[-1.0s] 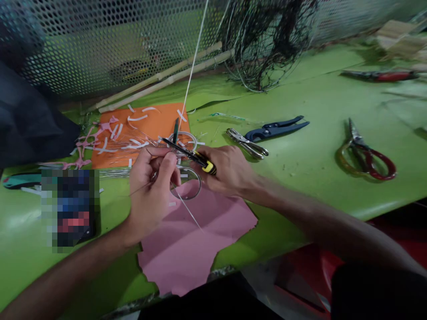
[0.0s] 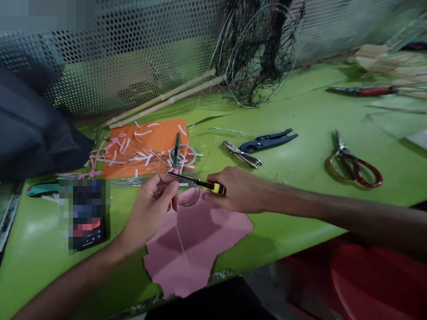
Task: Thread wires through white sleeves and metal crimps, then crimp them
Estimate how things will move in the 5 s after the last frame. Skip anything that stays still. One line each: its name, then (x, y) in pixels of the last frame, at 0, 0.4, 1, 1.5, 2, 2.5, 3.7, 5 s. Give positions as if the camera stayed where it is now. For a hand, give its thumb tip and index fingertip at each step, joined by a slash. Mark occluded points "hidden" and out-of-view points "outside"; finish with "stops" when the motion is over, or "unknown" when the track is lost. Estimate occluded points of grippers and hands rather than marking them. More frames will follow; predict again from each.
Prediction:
yellow and black wire cutters: (208, 185) (200, 208) (199, 207) (222, 192) (234, 176) (250, 180) stops
long thin white sleeve: (174, 209) (164, 216) (159, 216) (153, 211) (156, 210) (152, 209) (169, 225) (165, 218)
left hand: (180, 181)/(177, 188) (174, 208)/(171, 216) (173, 211)/(168, 221) (160, 193)/(159, 200) (163, 186)/(162, 194) (158, 185)/(158, 191) (181, 203)/(177, 185) (181, 199)/(178, 201)
right hand: (205, 193)/(213, 194) (210, 220)/(212, 217) (209, 219)/(202, 215) (219, 203)/(228, 189) (217, 177)/(221, 170) (192, 168)/(189, 170) (186, 192)/(190, 200) (183, 188)/(183, 193)

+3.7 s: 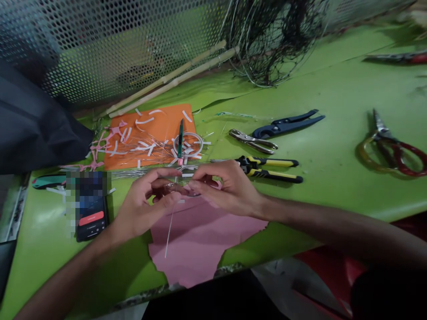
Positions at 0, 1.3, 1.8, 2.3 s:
long thin white sleeve: (171, 218) (168, 211) (178, 197) (180, 196)
left hand: (185, 196)/(180, 176) (185, 191)/(181, 193) (186, 195)/(187, 200) (187, 198)/(188, 200)
right hand: (190, 184)/(194, 192) (186, 179)/(187, 185) (189, 181)/(188, 185) (193, 179)/(195, 187)

